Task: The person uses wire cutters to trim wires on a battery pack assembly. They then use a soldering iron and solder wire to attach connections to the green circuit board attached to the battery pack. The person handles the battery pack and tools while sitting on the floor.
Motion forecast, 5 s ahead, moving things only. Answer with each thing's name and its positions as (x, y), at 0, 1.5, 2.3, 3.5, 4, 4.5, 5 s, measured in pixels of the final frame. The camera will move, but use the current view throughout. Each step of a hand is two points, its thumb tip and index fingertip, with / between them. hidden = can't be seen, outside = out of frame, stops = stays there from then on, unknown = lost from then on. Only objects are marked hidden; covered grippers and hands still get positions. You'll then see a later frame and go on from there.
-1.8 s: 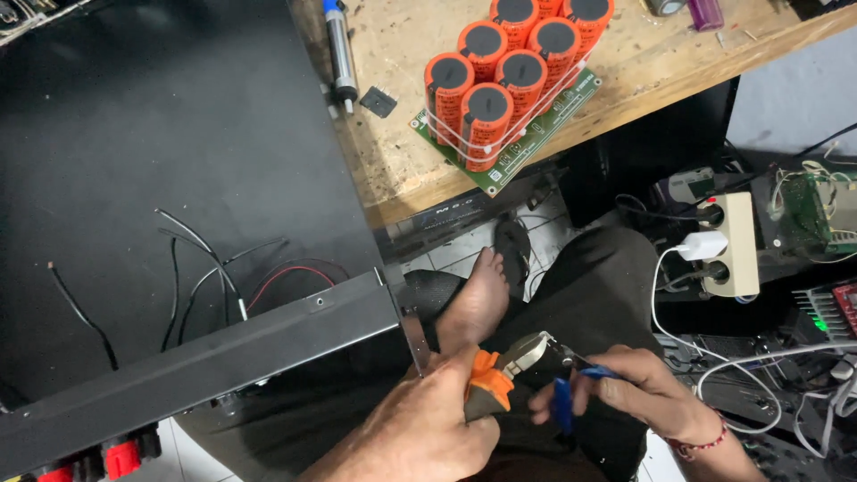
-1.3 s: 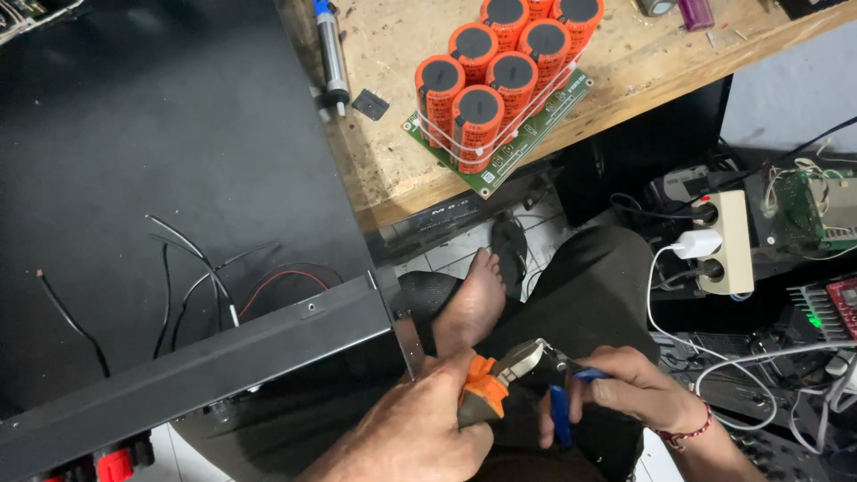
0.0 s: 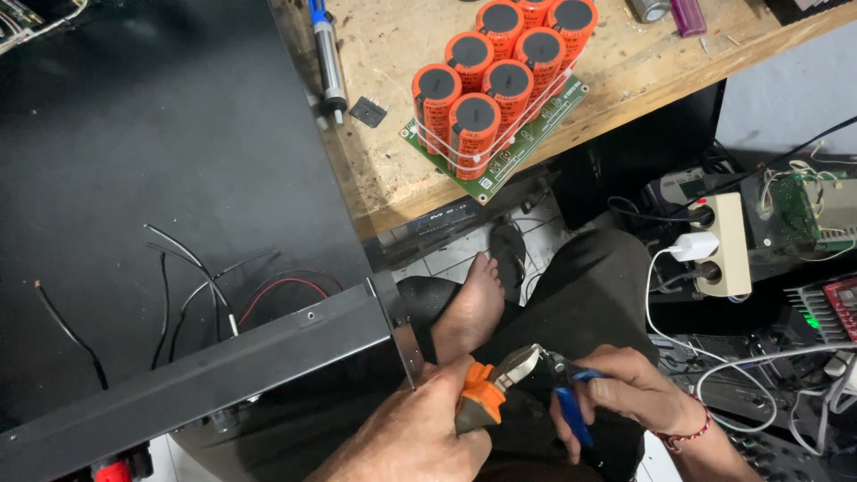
orange-handled pliers: (483, 391) (484, 384) (497, 383) (488, 376) (507, 385) (537, 334) (572, 307)
blue-handled wire cutters: (569, 384) (563, 372) (570, 360) (562, 350) (739, 131) outside (613, 12)
small metal terminal: (541, 349) (528, 336) (531, 326) (533, 330) (537, 330) hidden hidden
left hand: (470, 432)/(484, 402) (475, 430)/(484, 411) (492, 424)/(506, 409) (482, 416)/(477, 370) (473, 267)/(484, 247) (553, 386)/(550, 280) (603, 356)/(647, 326)
right hand: (591, 386)/(597, 416) (571, 369)/(588, 404) (581, 360)/(596, 390) (579, 365)/(573, 383) (733, 142)/(732, 155) outside/(648, 9) (617, 367)/(557, 336)

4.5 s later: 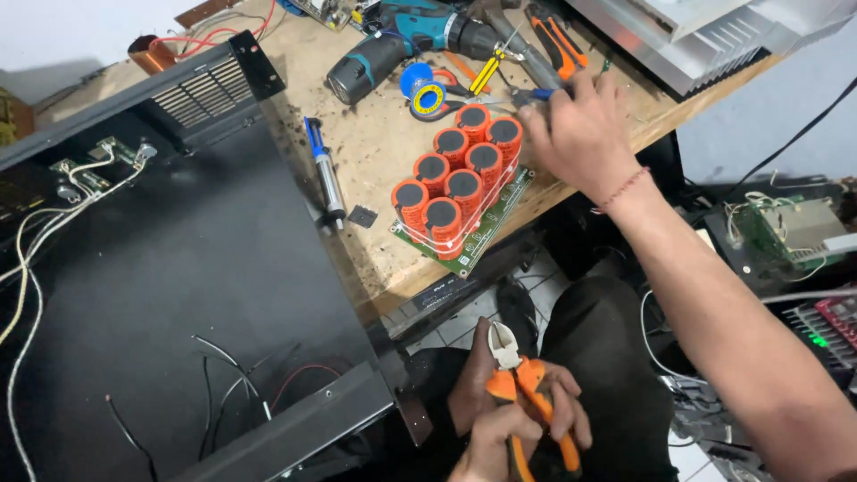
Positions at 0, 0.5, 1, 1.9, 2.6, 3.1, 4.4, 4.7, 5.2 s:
orange-handled pliers: (517, 383) (550, 355) (566, 404) (574, 364) (565, 234) (574, 253) stops
green circuit board with orange cylindrical cells: (461, 185) (461, 185) (461, 185) (461, 185) (465, 181) (478, 192) stops
left hand: (534, 426)/(522, 334) (574, 394)/(607, 362) (590, 457)/(657, 416) (603, 387)/(583, 317) (483, 208)/(385, 173) (477, 219)/(399, 179) (462, 215)/(400, 184) stops
right hand: (523, 110)/(561, 114) (601, 406)/(550, 386) (577, 384)/(638, 413) (573, 412)/(562, 357) (584, 271)/(560, 207) (606, 292)/(574, 223) (611, 289)/(591, 250) (631, 288)/(599, 241) (629, 283)/(605, 246)

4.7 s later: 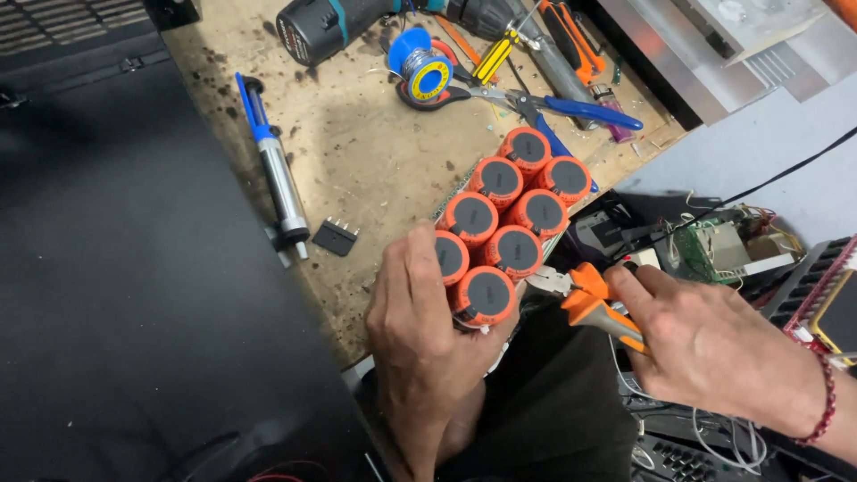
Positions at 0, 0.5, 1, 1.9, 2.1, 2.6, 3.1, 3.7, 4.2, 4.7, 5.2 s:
orange-handled pliers: (592, 299) (594, 298) (589, 282) (593, 282) (592, 289) (584, 287) (628, 289) (642, 141) (556, 63) (551, 79) (551, 79)
green circuit board with orange cylindrical cells: (509, 228) (508, 227) (504, 228) (505, 229) (506, 227) (502, 229) (503, 231) (525, 237) (528, 230) (525, 227) (528, 215)
left hand: (511, 271)/(426, 224) (512, 270)/(425, 222) (514, 274)/(428, 223) (505, 274)/(421, 223) (507, 276)/(424, 224) (512, 279)/(428, 228) (526, 288)/(430, 228) (578, 269)/(439, 226) (580, 266)/(480, 227) (576, 269)/(490, 224) (411, 302)/(420, 224)
right hand: (655, 347)/(618, 288) (657, 343)/(628, 295) (691, 321)/(643, 286) (686, 314)/(633, 284) (681, 327)/(638, 299) (683, 333)/(651, 310) (681, 340)/(625, 268) (642, 185)/(657, 177) (564, 95)/(582, 74) (600, 249)/(603, 243) (662, 176)/(662, 173)

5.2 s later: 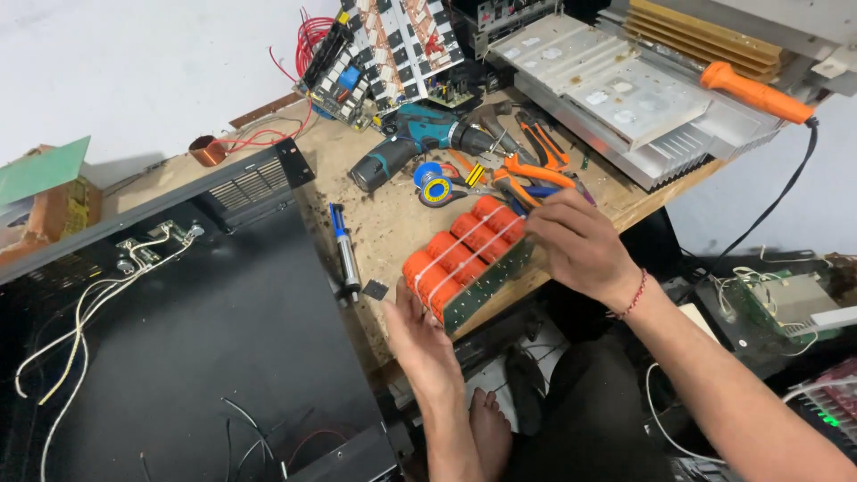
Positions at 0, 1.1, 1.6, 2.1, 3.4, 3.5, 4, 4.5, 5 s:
green circuit board with orange cylindrical cells: (469, 262) (447, 272) stops
orange soldering iron: (728, 80) hidden hidden hidden (543, 331) (541, 361) (569, 370) (543, 356) (560, 336)
blue solder wire spool: (433, 186) (433, 186) (433, 186) (433, 186) outside outside (510, 460) (495, 424) (506, 441)
left hand: (387, 309)/(408, 273) (453, 372)/(380, 344) (504, 389)/(516, 404) (404, 437)/(404, 464) outside/(424, 452) outside (521, 463)/(494, 426) (519, 421)/(484, 397) (524, 436)/(492, 390)
right hand: (527, 229)/(524, 228) (655, 152)/(625, 143) (581, 369)/(570, 349) (446, 439)/(457, 414) (527, 356)/(523, 357) (521, 392)/(502, 390) (536, 410)/(528, 403) (526, 388)/(518, 376) (533, 368)/(535, 381)

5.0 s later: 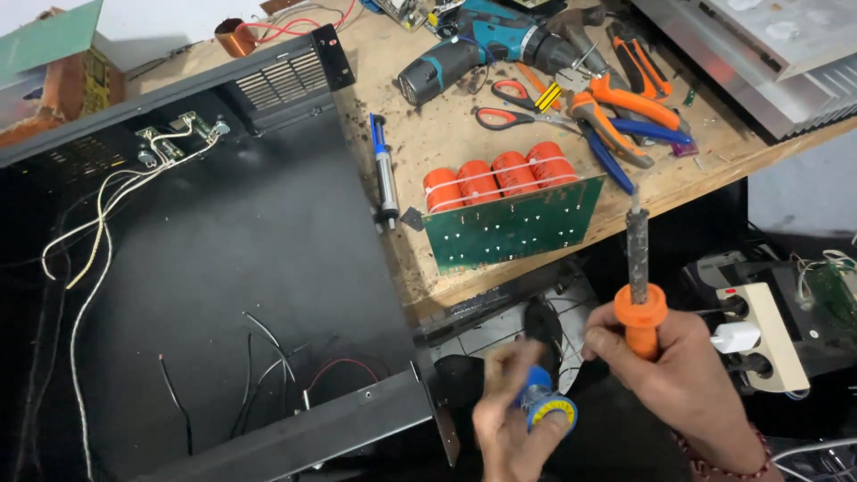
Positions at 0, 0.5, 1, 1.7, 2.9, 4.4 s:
orange soldering iron: (640, 305) (631, 251) (643, 242) (624, 248) stops
blue solder wire spool: (544, 404) (574, 412) (521, 343) (511, 322) (516, 319) (522, 307)
left hand: (570, 406)/(538, 351) (594, 405)/(591, 340) (505, 325)/(512, 301) (492, 304)/(501, 290) (500, 298)/(510, 284) (508, 285)/(520, 274)
right hand: (589, 334)/(589, 347) (594, 272)/(594, 288) (636, 285)/(650, 233) (639, 265)/(645, 230) (644, 264)/(651, 249) (641, 264)/(652, 252)

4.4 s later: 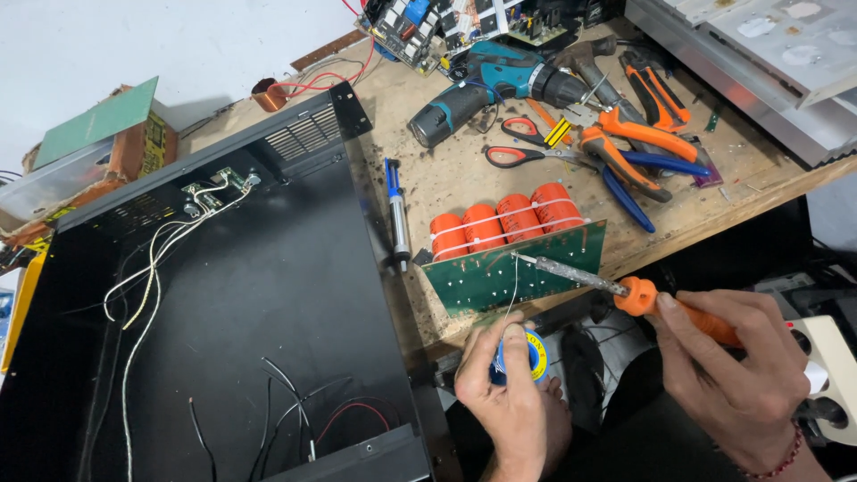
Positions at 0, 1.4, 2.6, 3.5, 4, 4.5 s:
blue solder wire spool: (521, 356) (517, 361) (521, 350) (522, 337) (523, 335) (518, 346)
left hand: (511, 331)/(525, 318) (507, 335)/(521, 321) (511, 323)/(526, 313) (510, 311)/(527, 302) (510, 309)/(527, 300) (503, 319)/(521, 309)

